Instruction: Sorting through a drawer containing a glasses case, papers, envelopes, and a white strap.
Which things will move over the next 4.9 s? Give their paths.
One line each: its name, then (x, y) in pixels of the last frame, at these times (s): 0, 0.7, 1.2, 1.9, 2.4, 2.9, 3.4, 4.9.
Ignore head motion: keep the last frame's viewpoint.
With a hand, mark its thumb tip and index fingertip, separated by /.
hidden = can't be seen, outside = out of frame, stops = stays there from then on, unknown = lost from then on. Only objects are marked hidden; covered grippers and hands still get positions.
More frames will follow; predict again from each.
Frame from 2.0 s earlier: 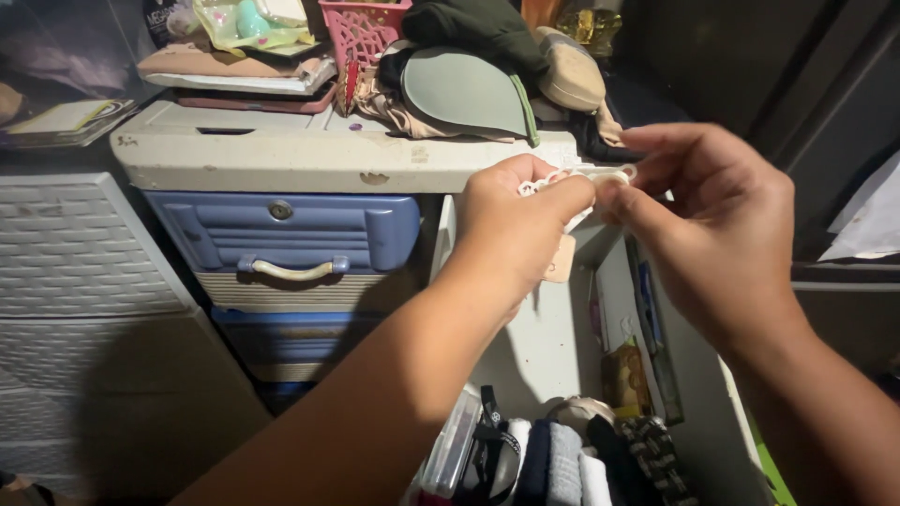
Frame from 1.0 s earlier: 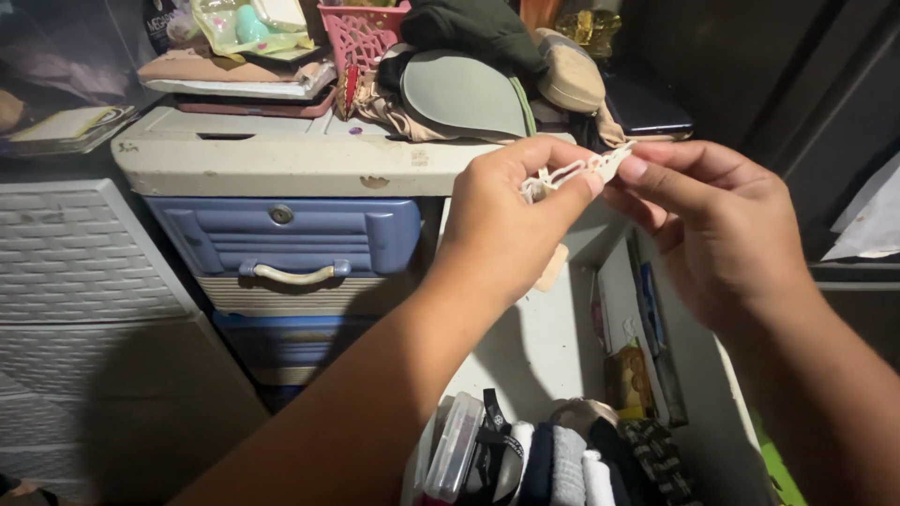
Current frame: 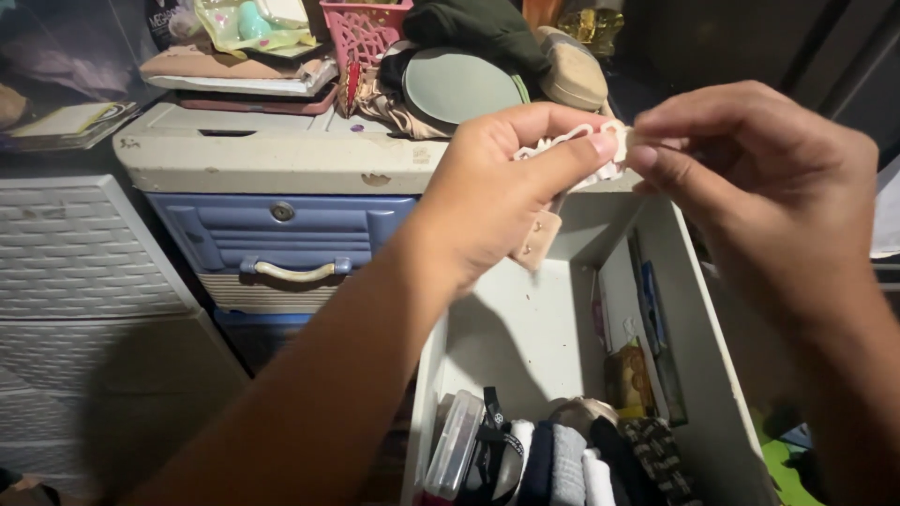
white elastic strap with clips: (607, 146) (586, 226) (605, 157) (612, 138) (610, 143) (615, 164) (626, 153) (567, 157)
white elastic strap with clips: (541, 148) (557, 193) (544, 149) (554, 144) (566, 146) (572, 150) (579, 154) hidden
beige bra extender: (536, 239) (536, 273) (545, 245) (553, 245) (573, 247) (547, 228) (574, 254) (488, 201)
left hand: (613, 142)/(618, 139) (594, 207)/(603, 209) (605, 138)/(612, 159) (623, 146)/(627, 144) (625, 156)/(620, 155) (619, 159)/(626, 163) (633, 161)/(628, 168) (486, 84)/(512, 142)
right hand: (633, 153)/(648, 137) (614, 234)/(609, 217) (625, 181)/(635, 157) (639, 151)/(662, 149) (642, 152)/(659, 148) (635, 152)/(641, 148) (636, 173)/(648, 150) (655, 141)/(657, 138)

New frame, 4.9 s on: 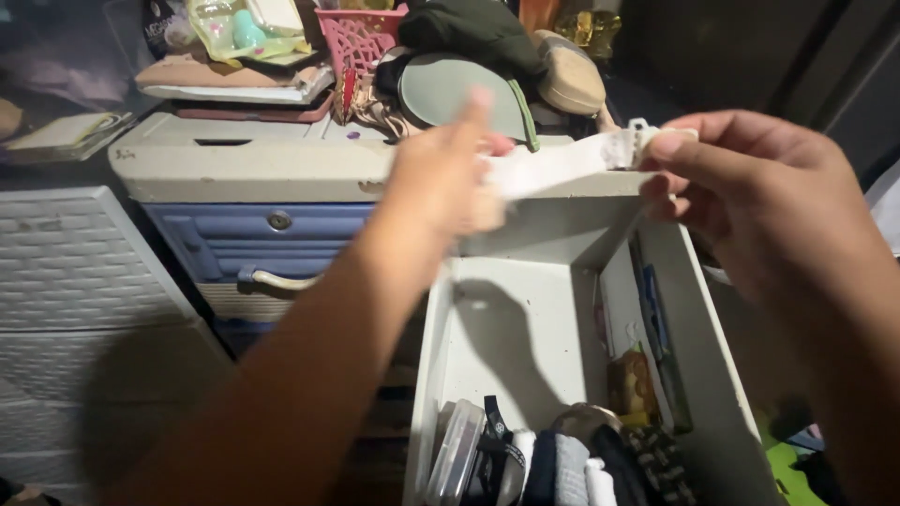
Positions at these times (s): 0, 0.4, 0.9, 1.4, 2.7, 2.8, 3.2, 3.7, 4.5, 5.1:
white elastic strap with clips: (565, 164) (651, 180) (494, 319) (684, 238) (607, 331) (613, 317) (455, 292) (411, 276) (513, 221) (526, 172)
white elastic strap with clips: hidden (338, 119) (427, 218) (499, 298) (498, 133) (490, 138) (383, 125) (295, 69) (326, 66) (326, 66)
beige bra extender: (485, 211) (337, 144) (447, 259) (539, 355) (569, 184) (535, 193) hidden hidden hidden hidden
left hand: (481, 92)/(509, 150) (293, 34)/(357, 90) (437, 126)/(490, 145) (555, 250)/(555, 250) (502, 133)/(501, 153) (486, 163)/(489, 118) (377, 129)/(394, 133) (264, 72)/(275, 67) (569, 136)/(545, 132) (504, 93)/(533, 99)
right hand: (655, 148)/(657, 145) (697, 144)/(679, 168) (504, 225)/(484, 189) (728, 163)/(714, 153) (554, 186)/(553, 195) (519, 212)/(520, 209) (384, 137)/(393, 163) (381, 162)/(375, 172) (583, 59)/(517, 70) (586, 108)/(509, 200)

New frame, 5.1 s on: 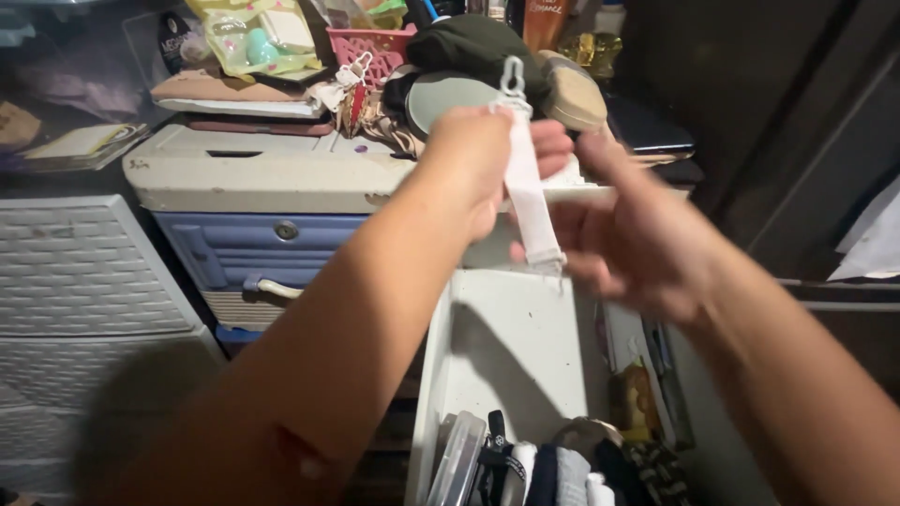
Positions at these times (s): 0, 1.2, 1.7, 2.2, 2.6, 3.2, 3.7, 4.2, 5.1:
white elastic strap with clips: (529, 190) (549, 176) (617, 266) (619, 217) (572, 200) (575, 191) (586, 184) (595, 199) (597, 233)
left hand: (508, 115)/(536, 120) (526, 173)/(514, 144) (599, 197)/(608, 208) (595, 173)/(601, 159) (616, 114)/(639, 99) (649, 94)/(660, 67) (643, 95)/(650, 55) (662, 89)/(668, 59) (634, 120)/(645, 110)
right hand: (586, 131)/(512, 217) (619, 196)/(615, 154) (619, 174)/(629, 114) (620, 155)/(631, 149) (642, 120)/(673, 113) (655, 93)/(679, 81) (646, 98)/(662, 93) (676, 78)/(696, 93) (648, 130)/(653, 144)

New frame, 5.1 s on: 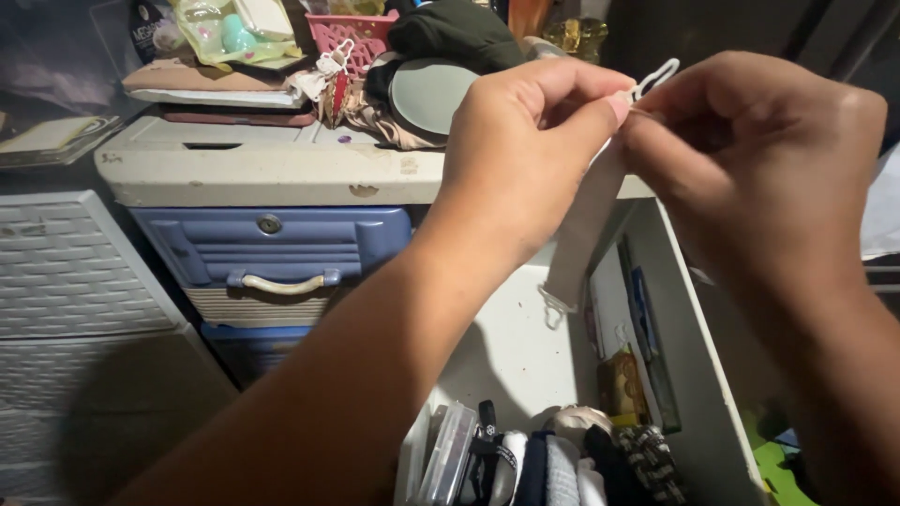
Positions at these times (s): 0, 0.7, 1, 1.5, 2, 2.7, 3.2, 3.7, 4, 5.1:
white elastic strap with clips: (588, 218) (589, 227) (575, 220) (583, 207) (608, 222) (576, 200) (600, 168) (620, 165) (594, 183) (606, 207)
left hand: (624, 101)/(635, 91) (627, 99)/(644, 92) (589, 127)/(597, 117) (628, 80)/(632, 62) (643, 73)/(650, 68) (586, 88)/(587, 81) (642, 67)/(651, 22) (701, 99)/(705, 40) (677, 114)/(698, 68) (682, 93)/(692, 39)
right hand: (637, 112)/(643, 126) (650, 105)/(645, 108) (598, 135)/(603, 123) (649, 92)/(659, 87) (651, 71)/(656, 81) (624, 83)/(597, 133) (660, 88)/(640, 102) (684, 106)/(653, 113) (670, 113)/(655, 119) (681, 88)/(653, 89)

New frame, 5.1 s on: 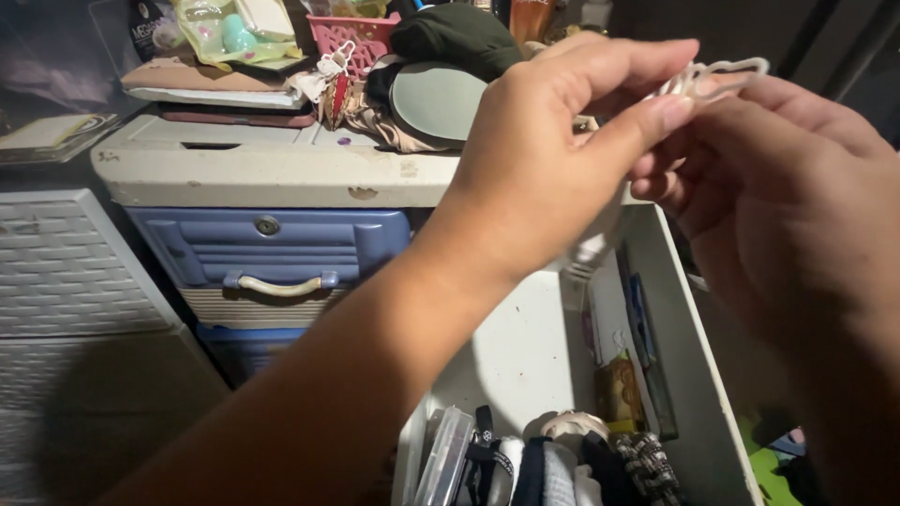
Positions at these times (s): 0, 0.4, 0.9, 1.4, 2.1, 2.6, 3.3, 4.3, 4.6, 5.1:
white elastic strap with clips: (605, 218) (593, 225) (630, 148) (611, 135) (623, 141) (631, 149) (617, 170) (611, 120) (625, 126) (643, 123)
left hand: (683, 105)/(693, 51) (672, 125)/(687, 81) (617, 144)/(621, 128) (593, 151)/(599, 169) (655, 158)/(637, 164) (606, 166)/(612, 198) (590, 187)/(606, 206) (584, 130)/(597, 141) (625, 130)/(613, 167) (639, 131)/(639, 89)
right hand: (681, 100)/(653, 100) (665, 108)/(664, 121) (650, 142)/(629, 157) (615, 153)/(607, 158) (648, 118)/(621, 143) (620, 169)/(617, 176) (645, 195)/(624, 190) (605, 140)/(603, 132) (627, 131)/(620, 143) (672, 141)/(644, 142)

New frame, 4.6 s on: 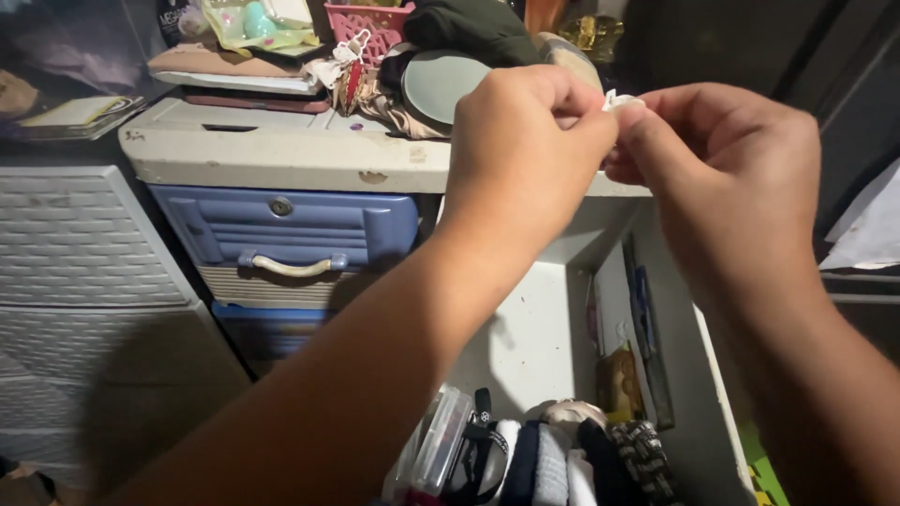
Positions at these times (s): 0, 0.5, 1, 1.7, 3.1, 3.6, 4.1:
white elastic strap with clips: (619, 105) (635, 101) (593, 120) (608, 152) (592, 168) (526, 230) (527, 231)
left hand: (618, 109)/(606, 145) (627, 108)/(634, 69) (638, 124)/(640, 94) (609, 146)/(615, 144) (588, 161)/(594, 166) (582, 157)/(593, 149) (589, 163)/(596, 154)
right hand: (620, 109)/(614, 122) (663, 120)/(637, 121) (675, 129)/(666, 133) (662, 145)/(634, 150) (623, 151)/(612, 151) (622, 155)/(634, 124) (634, 152)/(634, 129)

